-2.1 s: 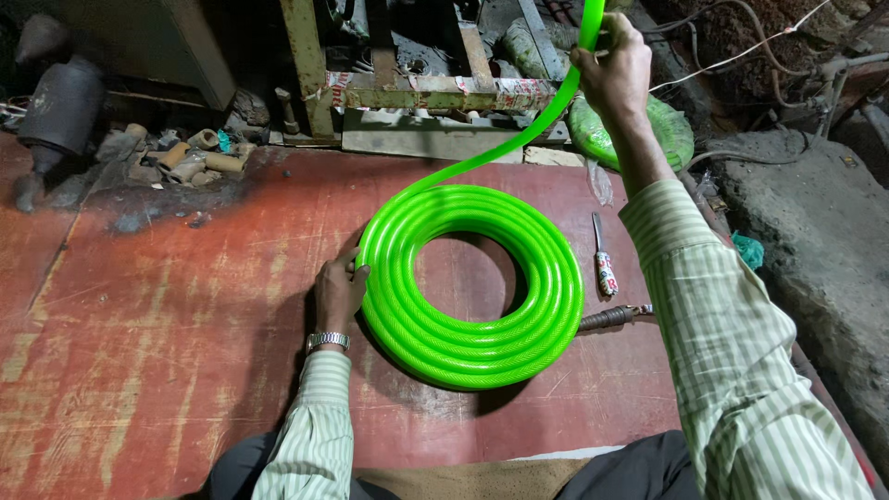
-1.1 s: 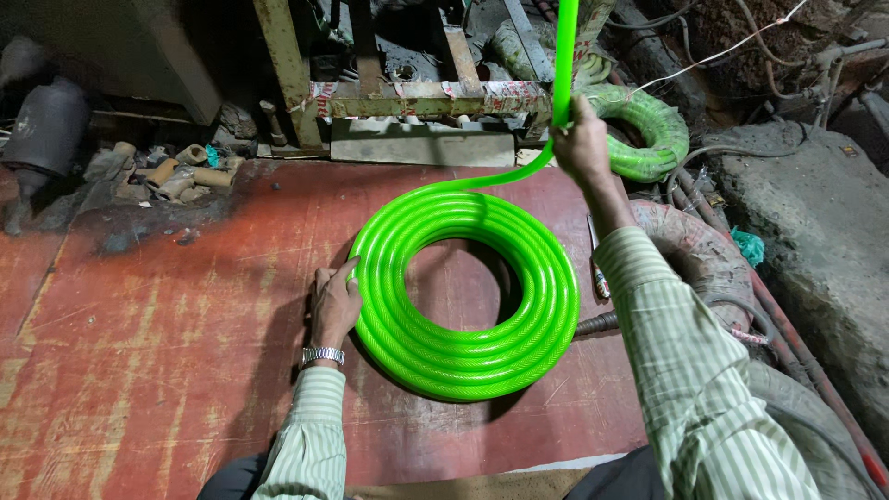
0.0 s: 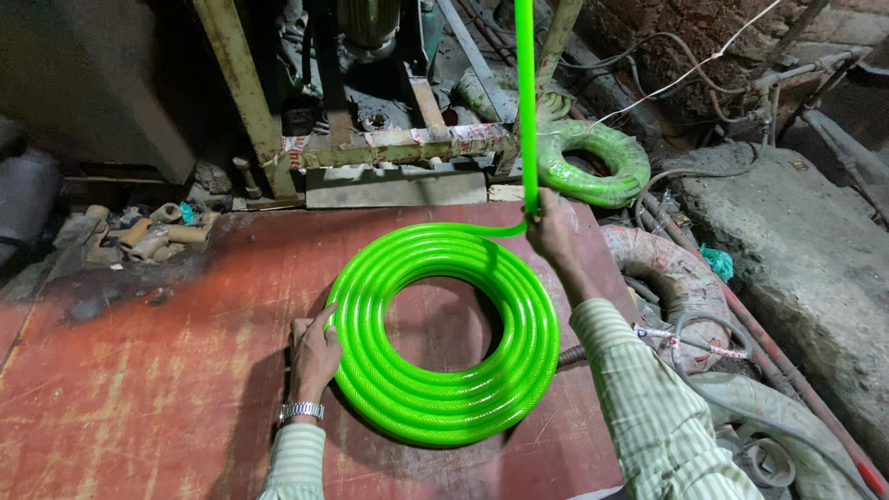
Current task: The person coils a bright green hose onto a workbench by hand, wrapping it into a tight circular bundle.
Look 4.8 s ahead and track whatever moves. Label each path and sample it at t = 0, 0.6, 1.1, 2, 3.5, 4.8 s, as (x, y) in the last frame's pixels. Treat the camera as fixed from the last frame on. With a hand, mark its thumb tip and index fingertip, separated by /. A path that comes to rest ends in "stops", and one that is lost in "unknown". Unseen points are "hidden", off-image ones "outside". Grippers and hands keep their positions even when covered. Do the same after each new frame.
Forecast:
left hand: (332, 330)/(336, 305) (332, 329)/(337, 304) (333, 329)/(338, 305) (338, 335)/(328, 308) (366, 346)/(328, 324) (398, 313)/(386, 294)
right hand: (525, 215)/(528, 200) (533, 238)/(535, 222) (535, 254)/(540, 241) (539, 281)/(544, 258) (563, 320)/(573, 298) (551, 363)/(537, 328)

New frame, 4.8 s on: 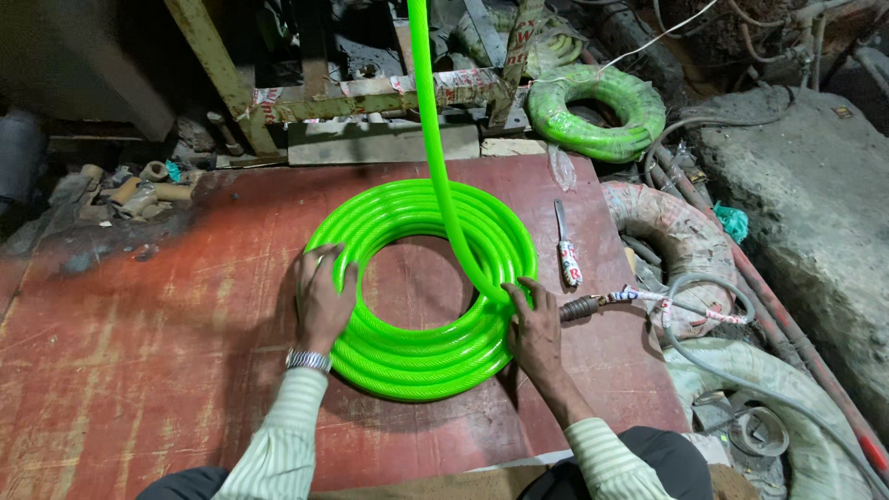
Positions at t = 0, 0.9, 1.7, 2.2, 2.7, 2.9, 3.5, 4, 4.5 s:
bright green hose coil: (420, 212) (441, 211) (433, 215) stops
left hand: (354, 266)/(343, 246) (401, 216)/(414, 209) (412, 276)/(425, 258) (416, 298)/(428, 283) (397, 308)/(413, 297) (389, 302)/(409, 308) (366, 314)/(376, 310) (354, 299)/(374, 325) (333, 299)/(343, 310)
right hand: (518, 319)/(502, 283) (513, 279)/(529, 260) (541, 276)/(551, 247) (537, 290)/(541, 261) (544, 279)/(550, 251) (544, 277)/(551, 249) (530, 281)/(543, 255) stops

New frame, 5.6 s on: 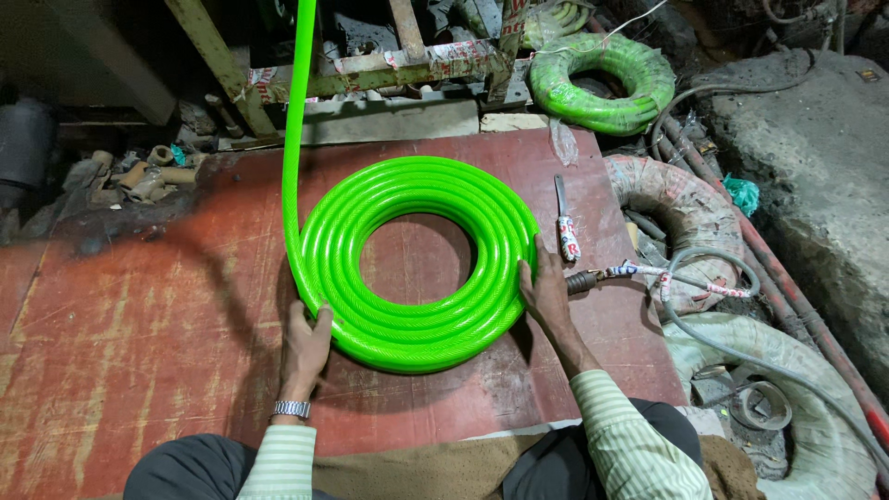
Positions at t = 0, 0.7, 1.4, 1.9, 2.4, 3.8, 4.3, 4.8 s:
bright green hose coil: (417, 190) (418, 192) (414, 195) (412, 193) (413, 192) (365, 193) (400, 190) (402, 190)
left hand: (324, 309)/(310, 303) (315, 302)/(274, 275) (310, 292)/(295, 261) (310, 292)/(288, 259) (305, 273)/(277, 255) (293, 268)/(295, 226) (296, 267)/(305, 228) (302, 263)/(303, 232)
right hand: (522, 262)/(538, 233) (510, 283)/(544, 257) (507, 300)/(543, 280) (508, 299)/(543, 278) (507, 300)/(541, 279) outside unknown

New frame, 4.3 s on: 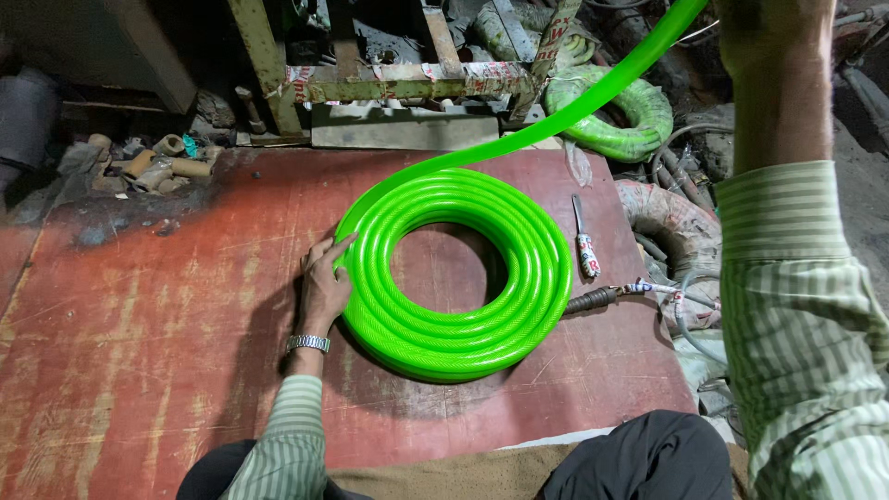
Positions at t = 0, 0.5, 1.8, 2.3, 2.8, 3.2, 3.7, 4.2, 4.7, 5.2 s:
left hand: (338, 272)/(351, 232) (341, 268)/(343, 235) (339, 265)/(341, 241) (339, 267)/(343, 241) (338, 269)/(342, 243) (338, 246)/(344, 224) (352, 209)/(369, 194) (355, 207)/(370, 192) (353, 208)/(369, 192) (379, 188)/(386, 174)

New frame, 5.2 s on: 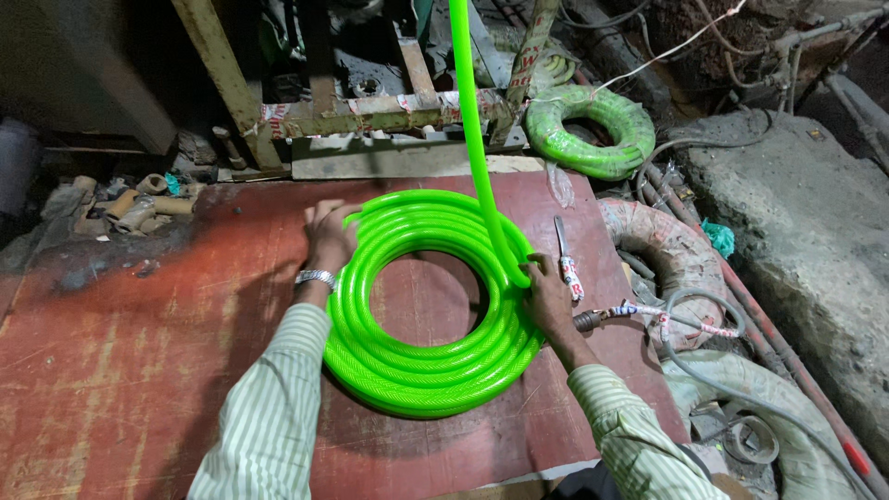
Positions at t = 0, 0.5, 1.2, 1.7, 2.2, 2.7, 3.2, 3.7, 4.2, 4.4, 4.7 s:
bright green hose coil: (428, 226) (436, 230) (445, 227) (440, 228) (444, 233) (441, 235) (438, 234) (441, 237) (437, 234) (443, 237) (445, 241)
left hand: (356, 224)/(363, 209) (481, 119)/(462, 101) (413, 189)/(418, 180) (400, 218)/(412, 206) (399, 250)/(421, 242) (397, 282)/(419, 289) (411, 303)/(412, 327) (375, 314)/(353, 313) (381, 326)/(374, 325) (369, 315)/(383, 332) (364, 332)/(341, 309)
right hand: (529, 293)/(520, 267) (529, 298)/(520, 273) (534, 296)/(521, 272) (528, 314)/(517, 287) (512, 306)/(525, 293) (515, 317)/(524, 287) (514, 316)/(519, 294) (513, 312)/(521, 294) (525, 304)/(539, 277) (527, 306)/(541, 277) (538, 297)/(552, 262)

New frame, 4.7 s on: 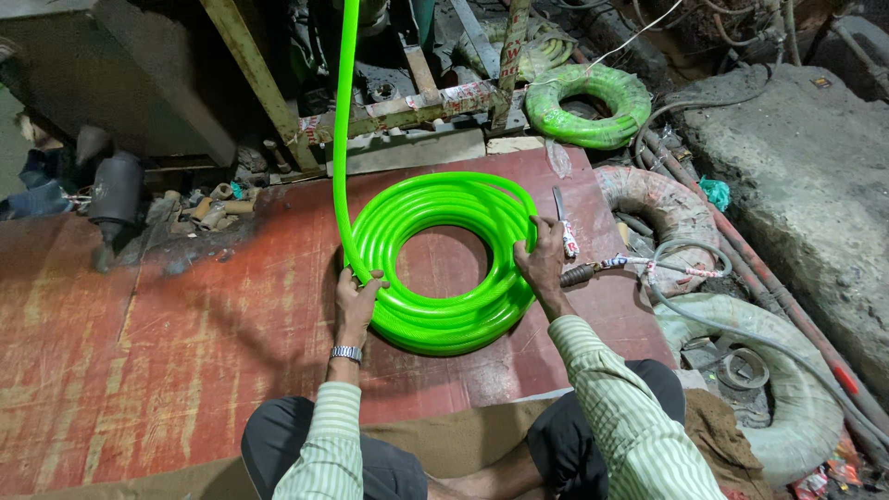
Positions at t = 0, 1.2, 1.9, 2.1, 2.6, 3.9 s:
left hand: (386, 279)/(368, 265) (369, 268)/(353, 269) (372, 265)/(345, 253) (365, 265)/(358, 255) (354, 246)/(346, 240) (367, 251)/(388, 227)
right hand: (522, 245)/(531, 215) (530, 258)/(533, 249) (483, 326)/(481, 314) (489, 328)/(480, 314) (479, 322)/(481, 315) (434, 314)/(442, 305)

